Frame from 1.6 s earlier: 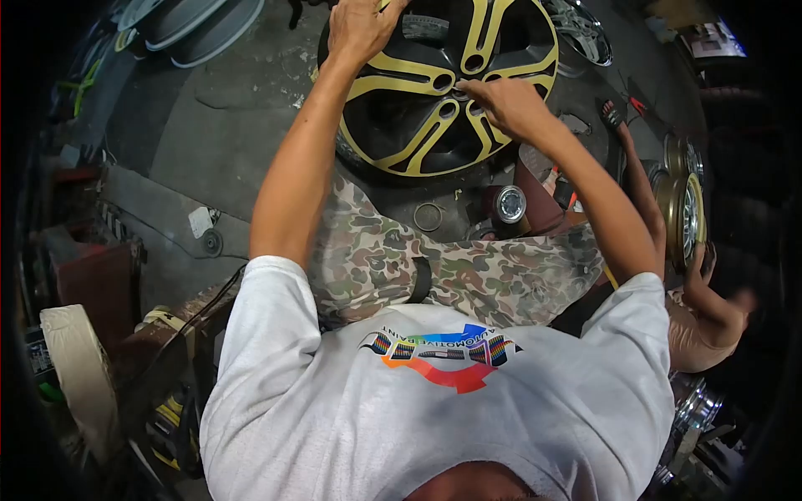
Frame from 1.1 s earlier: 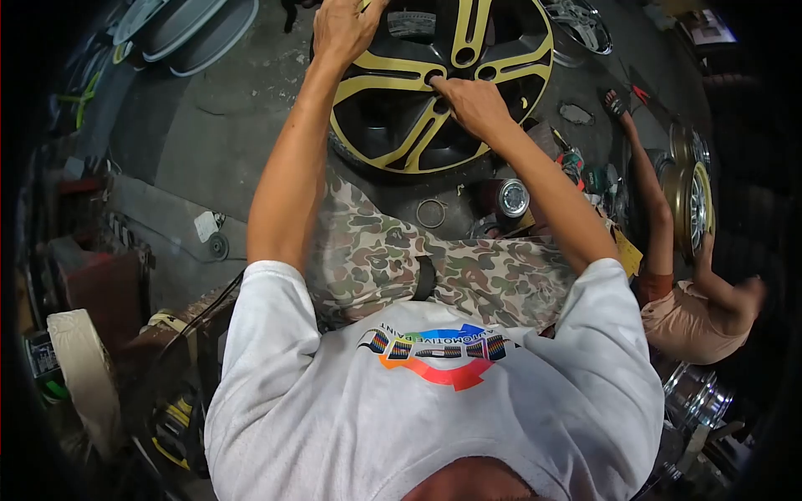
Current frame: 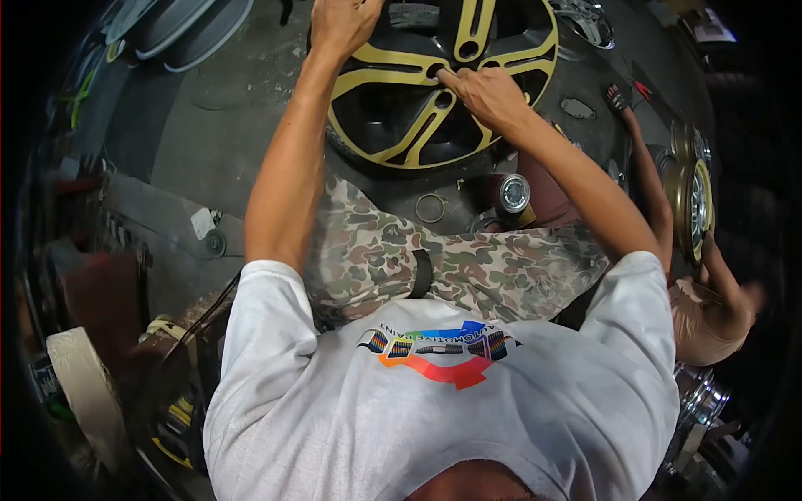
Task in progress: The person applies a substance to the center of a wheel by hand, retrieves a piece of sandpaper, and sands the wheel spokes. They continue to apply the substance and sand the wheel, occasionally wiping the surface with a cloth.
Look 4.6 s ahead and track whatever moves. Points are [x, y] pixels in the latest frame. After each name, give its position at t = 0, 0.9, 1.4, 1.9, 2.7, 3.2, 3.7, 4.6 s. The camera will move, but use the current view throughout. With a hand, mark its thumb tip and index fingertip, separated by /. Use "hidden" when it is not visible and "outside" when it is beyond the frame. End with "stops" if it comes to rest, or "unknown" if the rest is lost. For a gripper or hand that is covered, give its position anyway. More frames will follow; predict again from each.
black and yellow alloy wheel: [444, 65] [451, 66] [451, 67] [451, 65] [450, 63] [447, 66] [454, 64] [460, 82]
small tan piece of sandpaper: [440, 74] [434, 69] [437, 67] [438, 70] [439, 74] [485, 93] [508, 94] [464, 125]
right hand: [460, 86]/[448, 74] [430, 71]/[425, 69] [440, 63]/[432, 70] [459, 72]/[436, 61] [451, 92]/[442, 74] [500, 105]/[485, 95] [507, 101]/[507, 89] [466, 120]/[453, 117]

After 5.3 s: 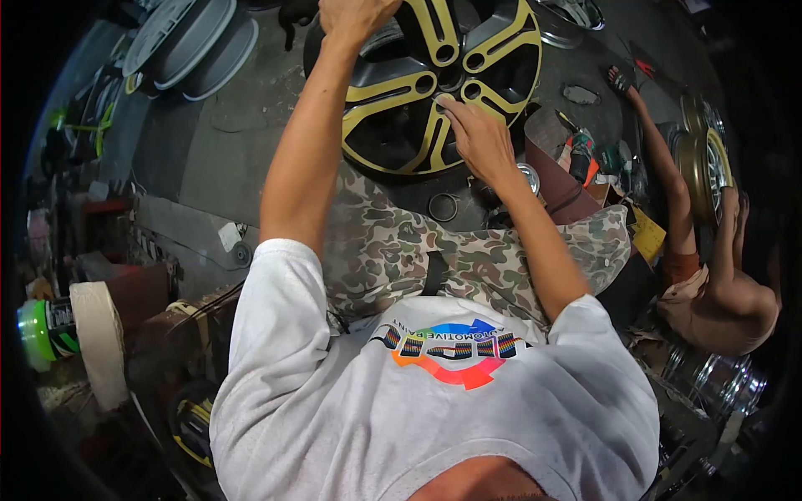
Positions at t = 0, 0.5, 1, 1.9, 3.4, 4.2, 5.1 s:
small tan piece of sandpaper: [444, 99] [428, 84] [432, 92] [430, 85] [449, 55] [453, 57] [447, 107]
right hand: [453, 114]/[447, 99] [442, 94]/[440, 92] [435, 96]/[434, 96] [435, 89]/[429, 85] [452, 57]/[445, 58] [463, 71]/[461, 67] [459, 120]/[457, 117]

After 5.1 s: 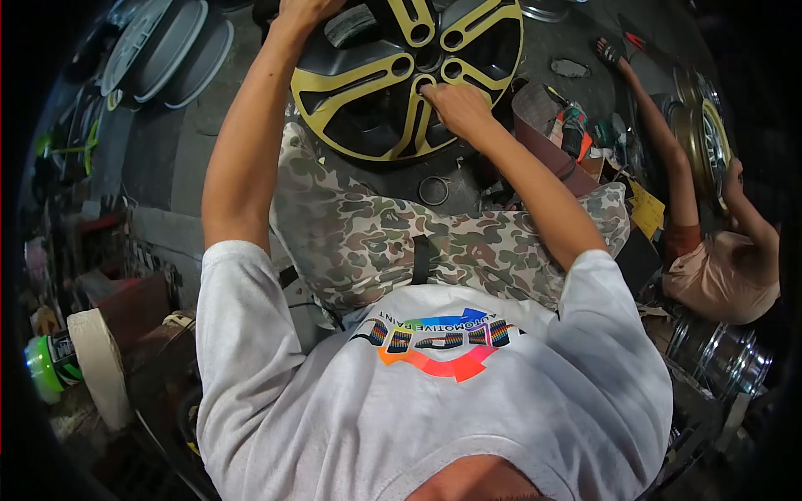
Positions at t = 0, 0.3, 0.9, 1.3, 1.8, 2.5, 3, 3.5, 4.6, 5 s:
right hand: [438, 100]/[436, 97] [435, 96]/[435, 94] [427, 92]/[426, 96] [431, 97]/[435, 98] [433, 82]/[427, 86] [430, 100]/[430, 96] [433, 100]/[428, 90] [421, 100]/[419, 90] [423, 101]/[419, 90] [439, 101]/[429, 87]

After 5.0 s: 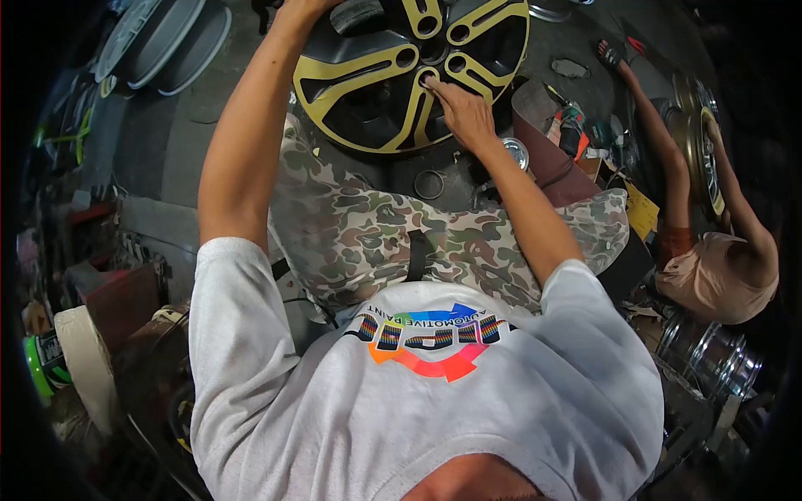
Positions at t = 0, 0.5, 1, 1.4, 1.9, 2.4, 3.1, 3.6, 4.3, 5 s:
black and yellow alloy wheel: [414, 50] [412, 49] [412, 49] [407, 49] [411, 50] [414, 50] [414, 51] [411, 49] [427, 47] [431, 38]
small tan piece of sandpaper: [430, 80] [428, 84] [427, 79] [424, 75] [432, 80] [431, 79] [427, 90] [422, 79] [500, 37] [487, 54]
left hand: outside outside outside outside outside outside outside outside [330, 42]/[299, 64] [350, 50]/[335, 75]
right hand: [440, 96]/[430, 81] [435, 100]/[425, 82] [436, 91]/[424, 77] [445, 78]/[423, 71] [444, 91]/[439, 82] [440, 77]/[437, 84] [438, 88]/[429, 103] [419, 87]/[419, 87] [502, 43]/[498, 35] [486, 54]/[484, 56]

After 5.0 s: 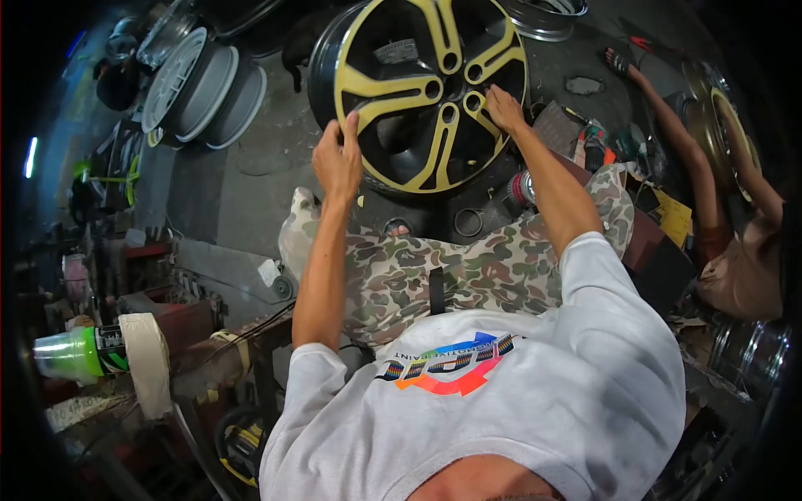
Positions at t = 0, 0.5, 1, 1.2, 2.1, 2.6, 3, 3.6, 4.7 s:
black and yellow alloy wheel: [429, 88] [426, 97] [405, 98] [407, 97] [406, 98] stops
small tan piece of sandpaper: [489, 90] [474, 130] [435, 115] [421, 107] [428, 72] [451, 95] [448, 96] [442, 93] [452, 102]
left hand: [354, 115]/[348, 137] [385, 6]/[356, 25] [347, 17]/[325, 40] stops
right hand: [487, 91]/[488, 93] [473, 127]/[467, 127] [450, 126]/[444, 112] [437, 115]/[433, 109] [443, 79]/[433, 74] [460, 104]/[455, 97] [457, 102]/[448, 93] [445, 92]/[442, 89] [452, 109]/[454, 101]

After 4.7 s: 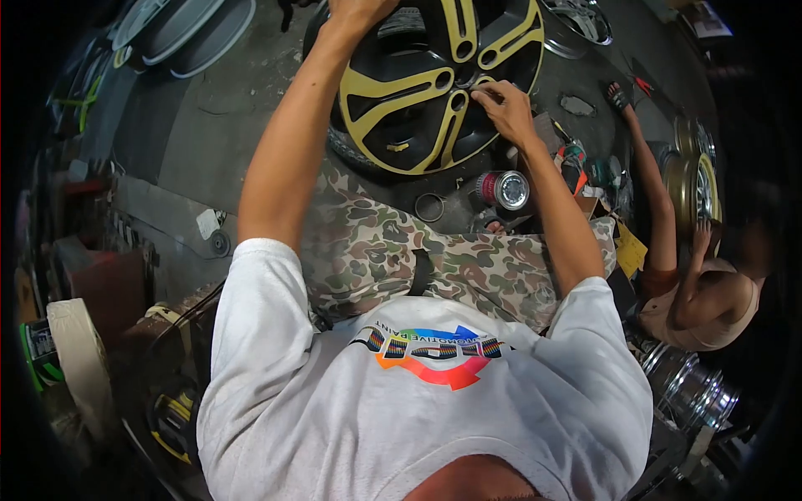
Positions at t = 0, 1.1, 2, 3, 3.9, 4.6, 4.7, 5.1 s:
black and yellow alloy wheel: [441, 71] [442, 73] [437, 68] [429, 61] stops
small tan piece of sandpaper: [476, 88] [475, 65] [469, 84] [611, 143] [582, 132] [560, 123] [558, 119] [561, 126]
left hand: outside outside outside [596, 153]/[576, 151] [575, 89]/[554, 116] [564, 119]/[547, 121] [564, 116]/[551, 117] [564, 116]/[559, 115]
right hand: [475, 94]/[477, 87] [479, 86]/[474, 73] [468, 93]/[469, 85] [624, 137]/[619, 127] [593, 148]/[584, 138] [566, 126]/[559, 127] [563, 122]/[556, 122] [544, 135]/[547, 136]

